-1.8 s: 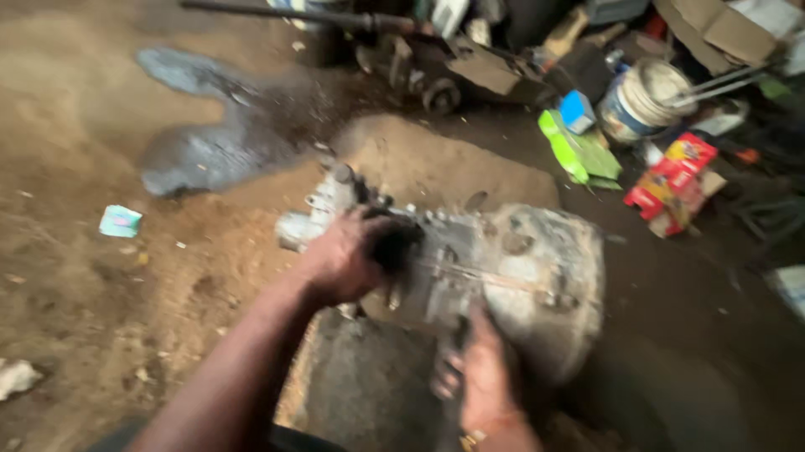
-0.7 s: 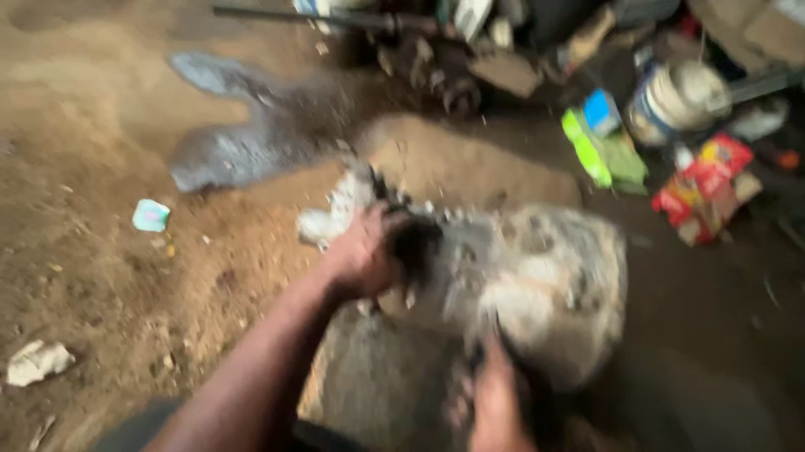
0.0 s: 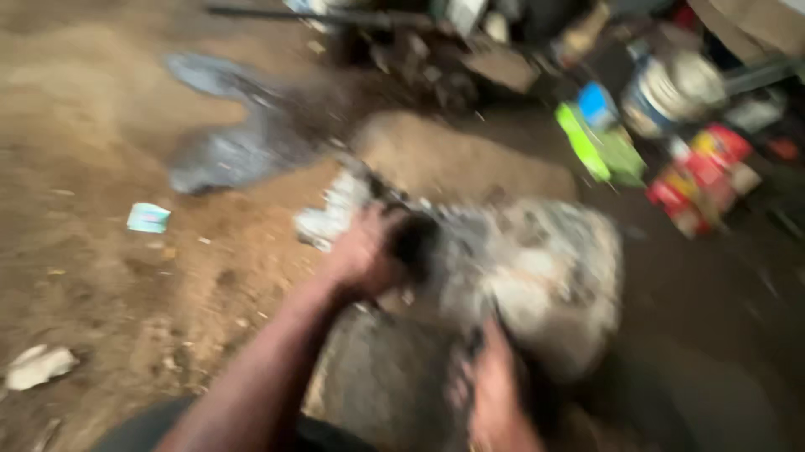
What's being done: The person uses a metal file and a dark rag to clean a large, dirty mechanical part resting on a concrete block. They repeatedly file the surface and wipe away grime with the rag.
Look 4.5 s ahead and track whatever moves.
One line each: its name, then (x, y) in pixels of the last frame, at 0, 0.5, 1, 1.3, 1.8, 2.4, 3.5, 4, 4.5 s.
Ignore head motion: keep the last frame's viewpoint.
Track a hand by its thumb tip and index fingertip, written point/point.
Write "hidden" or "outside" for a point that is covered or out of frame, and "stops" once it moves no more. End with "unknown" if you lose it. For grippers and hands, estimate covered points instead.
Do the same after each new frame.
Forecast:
flat metal file: (481, 336) (495, 344) (515, 341) (520, 346) (484, 352) (541, 342) (526, 326) (502, 336) (521, 329)
dark rag: (414, 245) (405, 243) (421, 243) (427, 242) (421, 244) (417, 249) (517, 375) (495, 359) (511, 355)
left hand: (396, 268)/(412, 217) (400, 260)/(419, 220) (410, 268)/(424, 218) (412, 263)/(427, 212) (412, 268)/(429, 217) (401, 268)/(421, 220) (513, 308)/(525, 328) (480, 311)/(493, 318) (494, 306)/(506, 315)
right hand: (492, 331)/(469, 357) (482, 362)/(489, 331) (520, 365)/(524, 344) (492, 385)/(486, 360) (469, 408)/(476, 373) (561, 400)/(563, 354) (555, 358)/(540, 326) (537, 373)/(526, 339) (559, 379)/(541, 329)

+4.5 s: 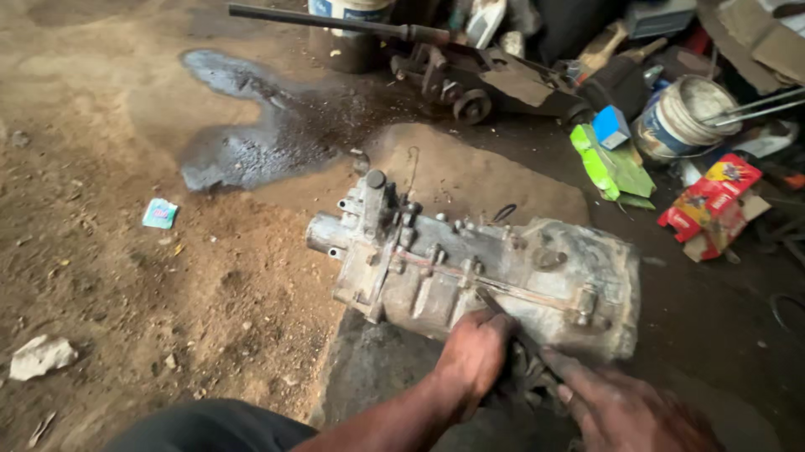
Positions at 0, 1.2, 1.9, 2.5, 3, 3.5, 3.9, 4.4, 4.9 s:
flat metal file: (531, 347) (519, 345) (520, 345) (516, 348) (508, 377) (514, 352) (509, 355) (536, 388) (536, 354)
dark rag: (522, 374) (513, 375) (519, 389) (511, 393) (499, 414) (509, 390) (501, 385) (508, 410) (517, 399)
left hand: (506, 322)/(517, 331) (495, 315)/(501, 334) (522, 316)/(501, 331) (519, 327)/(495, 340) (516, 341)/(495, 365) (508, 329)/(514, 347) (487, 328)/(489, 334) (505, 332)/(511, 356) (522, 334)/(530, 360)
right hand: (569, 401)/(552, 348) (552, 399)/(539, 349) (548, 406)/(532, 348) (549, 425)/(537, 374) (538, 416)/(520, 367) (536, 416)/(529, 358) (532, 409)/(517, 353) (579, 419)/(550, 382) (556, 404)/(545, 350)

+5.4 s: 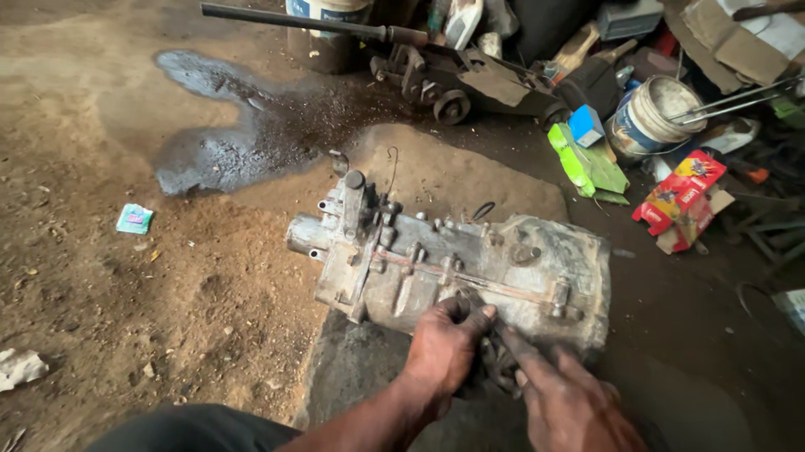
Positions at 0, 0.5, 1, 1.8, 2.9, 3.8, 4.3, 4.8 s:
flat metal file: (502, 336) (518, 371) (506, 340) (500, 350) (495, 379) (478, 349) (485, 355) (471, 388)
dark rag: (493, 367) (489, 392) (486, 361) (484, 373) (473, 403) (477, 388) (484, 391) (465, 419)
left hand: (491, 309)/(498, 318) (501, 328)/(495, 343) (490, 310)/(496, 315) (501, 319)/(482, 334) (485, 335)/(484, 348) (466, 315)/(452, 341) (463, 324)/(456, 348) (453, 382)/(452, 364)
right hand: (528, 385)/(514, 328) (536, 394)/(514, 357) (530, 382)/(517, 337) (507, 395)/(507, 360) (509, 392)/(494, 374) (491, 371)/(486, 353) (501, 376)/(492, 355) (477, 399)/(472, 370)

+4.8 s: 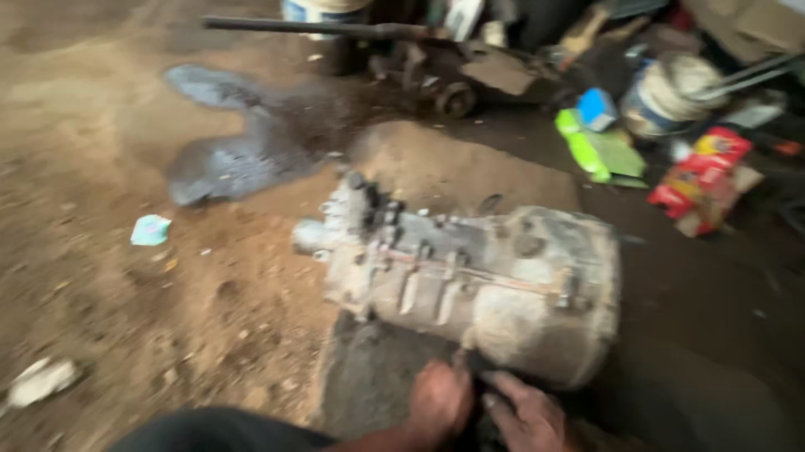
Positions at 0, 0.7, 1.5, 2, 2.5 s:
flat metal file: (484, 389) (635, 342) (610, 337) (597, 332) (637, 274)
dark rag: (479, 421) (460, 309) (446, 302) stops
left hand: (466, 383)/(464, 366) (472, 285)/(449, 278) (464, 293)/(433, 267) (464, 298)/(434, 265) (467, 298)/(436, 261)
right hand: (491, 400)/(485, 371) (635, 311)/(643, 286) (600, 324)/(608, 286) (593, 311)/(600, 281) (646, 292)/(651, 255)

